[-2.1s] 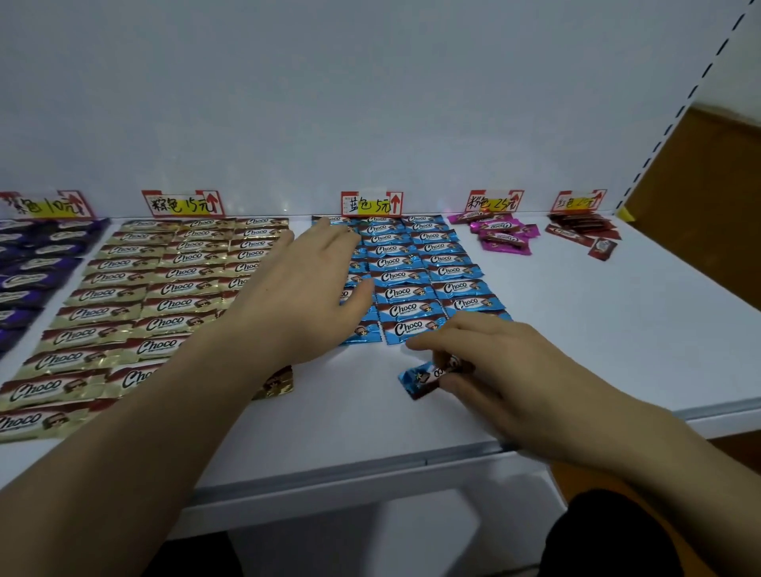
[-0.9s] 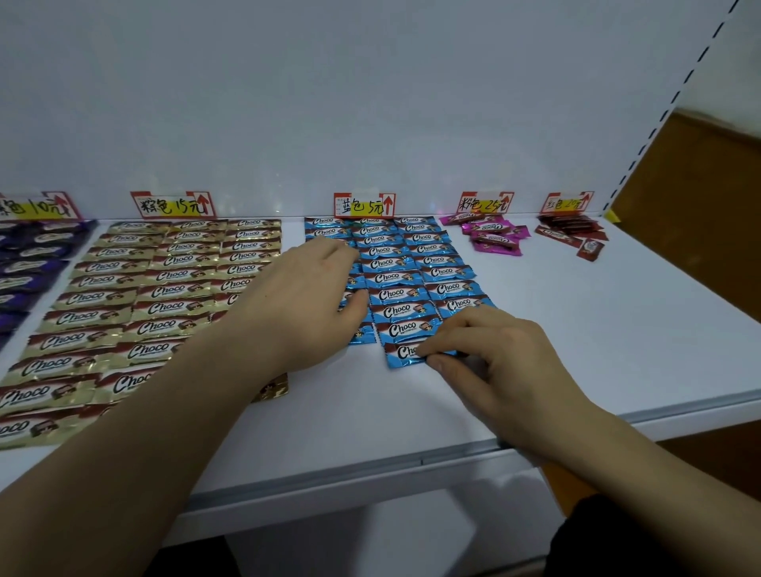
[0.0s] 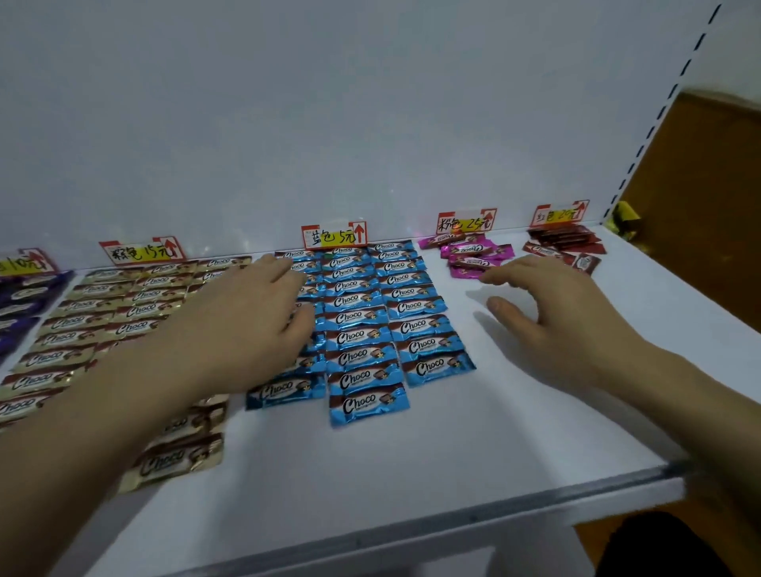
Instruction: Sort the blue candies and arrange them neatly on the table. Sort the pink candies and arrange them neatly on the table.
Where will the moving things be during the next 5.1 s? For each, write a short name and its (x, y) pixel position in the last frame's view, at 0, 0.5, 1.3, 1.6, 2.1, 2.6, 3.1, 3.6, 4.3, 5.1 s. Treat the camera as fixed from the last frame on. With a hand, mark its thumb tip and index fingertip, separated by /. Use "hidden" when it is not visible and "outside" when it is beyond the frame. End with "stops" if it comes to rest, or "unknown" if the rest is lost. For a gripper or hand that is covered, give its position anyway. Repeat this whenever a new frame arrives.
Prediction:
bunch of pink candies: (468, 253) (493, 254) (520, 251) (504, 183) (415, 220) (406, 236) (406, 243) (424, 228) (413, 244) (398, 247)
pink Choco candy: hidden hidden hidden hidden (492, 215) (478, 272) (458, 241) (469, 238) stops
pink Choco candy: hidden hidden hidden hidden hidden hidden hidden (464, 211) (482, 260) (461, 250)
left hand: (323, 292)/(311, 277) (515, 268)/(488, 229) (536, 257)/(510, 236) (526, 153)/(507, 180) (443, 154)/(439, 181) (428, 203)/(441, 205) (421, 215)/(433, 209) (453, 211)/(449, 206) (438, 207)/(438, 224) (412, 195)/(424, 212)
right hand: (487, 296)/(479, 272) (550, 249)/(529, 243) (581, 220)/(563, 218) (551, 223)/(552, 211) (513, 230)/(505, 224) (503, 262)/(488, 263) (473, 247)/(460, 242) (509, 182)/(495, 181) (501, 256)/(479, 251) (476, 267)/(459, 240)

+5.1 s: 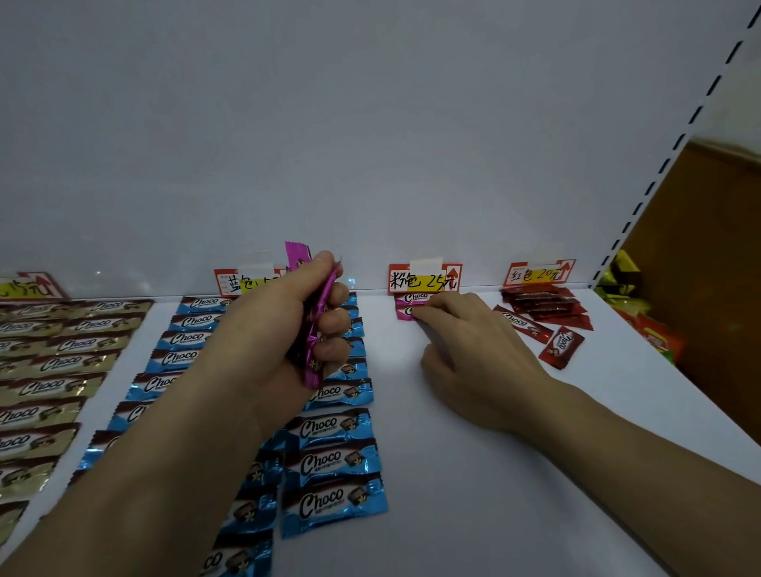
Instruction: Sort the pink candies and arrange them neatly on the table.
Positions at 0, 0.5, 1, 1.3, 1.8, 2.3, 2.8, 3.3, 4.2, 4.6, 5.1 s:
bunch of pink candies: (314, 314) (342, 325) (337, 342) (341, 349) (327, 332) (335, 336) (383, 332) (343, 308) (370, 329) (389, 331) (354, 319)
pink Choco candy: hidden (400, 324) (461, 352) (446, 370) (422, 338) (424, 326) stops
pink Choco candy: hidden hidden hidden hidden hidden hidden (438, 355) (449, 372) (433, 347) stops
pink Choco candy: hidden hidden hidden hidden hidden hidden hidden hidden (392, 354) (444, 384) (440, 387)
left hand: (332, 251)/(346, 274) (384, 259)/(395, 297) (374, 279)/(386, 298) (383, 273)/(395, 302) (352, 285)/(380, 283) (367, 275)/(376, 288) (415, 315)/(429, 306) (362, 283)/(387, 290) (395, 285)/(400, 308) (453, 310)/(429, 340) (382, 301)/(366, 263)
right hand: (425, 341)/(409, 302) (397, 318)/(396, 285) (488, 348)/(478, 344) (439, 385)/(427, 361) (435, 372)/(417, 347) (434, 367)/(414, 323) (459, 359)/(450, 330) (453, 382)/(437, 371) (448, 353)/(443, 329) (456, 381)/(454, 348) (457, 395)/(437, 386)

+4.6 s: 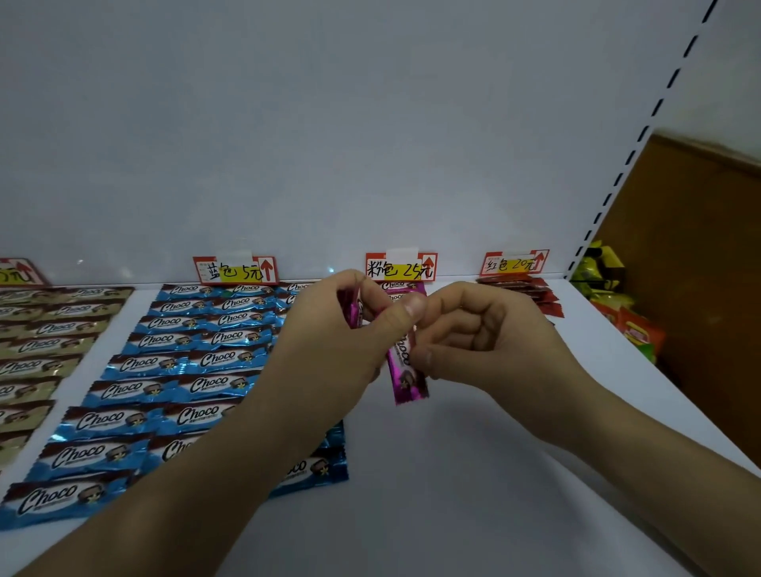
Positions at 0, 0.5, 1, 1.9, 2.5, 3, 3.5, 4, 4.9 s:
bunch of pink candies: (352, 309) (321, 300) (311, 295) (312, 292) (317, 269) (354, 311) (320, 270) (323, 274) (333, 329)
pink Choco candy: hidden hidden hidden hidden (321, 241) (405, 320) (357, 272) (361, 276) (470, 417)
left hand: (413, 290)/(391, 318) (347, 282)/(333, 247) (334, 260)/(325, 251) (315, 260)/(336, 251) (327, 235)/(330, 236) (387, 309)/(395, 305) (330, 265)/(340, 255) (336, 267)/(346, 260) (354, 313)/(376, 264)
right hand: (416, 358)/(416, 327) (423, 375)/(405, 367) (415, 374)/(388, 337) (443, 346)/(438, 340) (444, 385)/(411, 365) (451, 320)/(438, 286) (421, 356)/(401, 338) (431, 370)/(412, 366) (493, 425)/(458, 406)

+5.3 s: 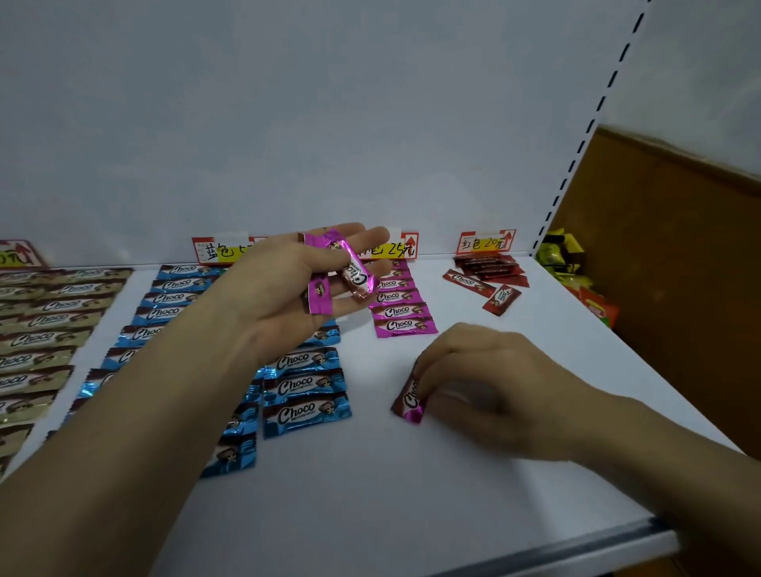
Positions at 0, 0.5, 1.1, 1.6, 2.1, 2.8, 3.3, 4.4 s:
pink Choco candy: (411, 396) (404, 347) (410, 343) stops
pink Choco candy: (354, 272) (354, 260) (413, 307) (480, 435) (420, 395) (407, 363) (414, 364) (414, 364)
pink Choco candy: hidden hidden (342, 265) hidden hidden hidden (389, 295) (417, 388)
left hand: (351, 257)/(369, 234) (339, 238)/(362, 226) (404, 278)/(402, 276) (360, 229)/(379, 237) (356, 235)/(375, 237) (336, 263)/(376, 250) (377, 267)/(386, 260) (382, 295)/(370, 272)
right hand: (430, 391)/(418, 384) (433, 382)/(403, 341) (420, 303)/(427, 283) (461, 383)/(467, 398) (454, 403)/(421, 383) (450, 391)/(415, 363) (443, 366)/(422, 343) (438, 417)/(421, 393)

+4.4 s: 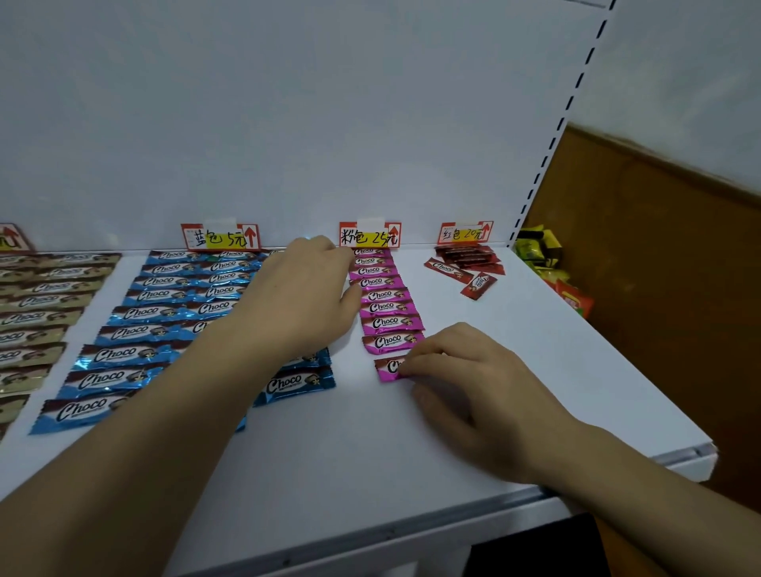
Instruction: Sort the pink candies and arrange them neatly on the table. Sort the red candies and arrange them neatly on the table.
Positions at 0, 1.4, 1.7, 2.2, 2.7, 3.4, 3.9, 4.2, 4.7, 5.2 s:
pink Choco candy: (398, 368) (384, 374) stops
bunch of red candies: (468, 257) (491, 259) (493, 267) (509, 262) (433, 198) (415, 255) (424, 253) (424, 257) (421, 257) (429, 262)
red Choco candy: (448, 270) (448, 270) (448, 270) (448, 270) (448, 270) (465, 262) (457, 249) (463, 247) (477, 242) (477, 242)
red Choco candy: hidden hidden hidden hidden hidden (419, 240) (437, 243) (450, 253) (483, 271) (468, 292)
left hand: (365, 277)/(354, 257) (509, 277)/(483, 249) (508, 276)/(481, 260) (514, 270)/(496, 242) (449, 163)/(444, 188) (431, 230)/(444, 231) (448, 239)/(442, 234) (465, 247)/(448, 241) (454, 241)/(444, 244) (452, 244)/(455, 241)
right hand: (415, 385)/(401, 367) (533, 327)/(518, 323) (531, 331)/(518, 324) (534, 336)/(521, 327) (532, 330)/(517, 323) (480, 270)/(469, 260) (473, 270)/(462, 249) (474, 233)/(457, 224) (490, 259)/(474, 245) (468, 268)/(469, 270)

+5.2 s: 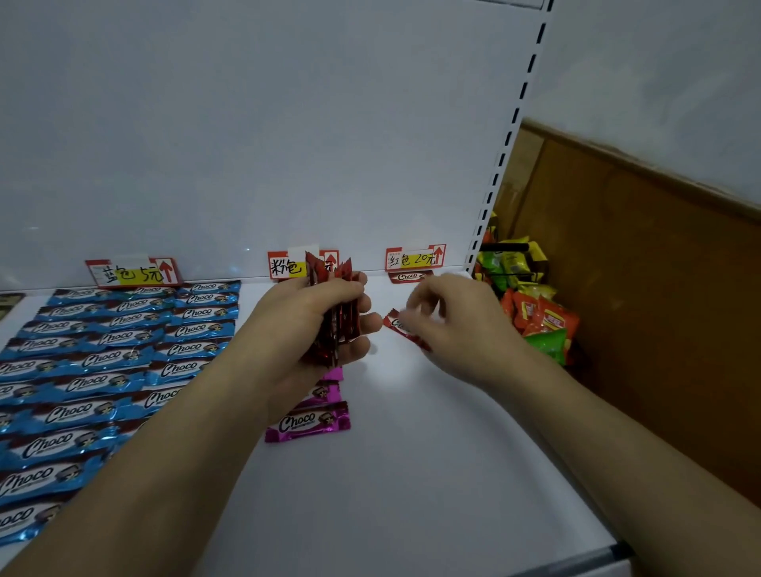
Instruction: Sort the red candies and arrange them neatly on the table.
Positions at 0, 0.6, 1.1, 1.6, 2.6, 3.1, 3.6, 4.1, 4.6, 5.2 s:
bunch of red candies: (333, 306) (317, 302) (320, 293) (327, 303) (314, 295) (314, 296) (322, 286) (312, 330) (321, 321) (343, 326)
red Choco candy: (405, 328) (409, 296) (408, 288) stops
red Choco candy: hidden hidden (354, 279) (384, 290) (426, 319) (413, 297) stops
red Choco candy: hidden hidden hidden (348, 290) (338, 270) (338, 271) (367, 291) (434, 333) (425, 319) (422, 311)
left hand: (362, 283)/(372, 278) (338, 287)/(347, 277) (338, 273)/(337, 275) (360, 287)/(358, 287) (346, 273)/(343, 274) (344, 271)/(342, 273) (367, 292)/(356, 288) (339, 305)/(354, 286) (346, 281)/(361, 281) (358, 310)/(376, 296)
right hand: (402, 303)/(406, 304) (421, 314)/(406, 292) (420, 315)/(410, 289) (374, 298)/(374, 277) (434, 315)/(426, 312) (428, 319)/(421, 298) (406, 269)/(398, 264) (451, 340)/(437, 333) (444, 332)/(423, 312) (444, 326)/(424, 294)

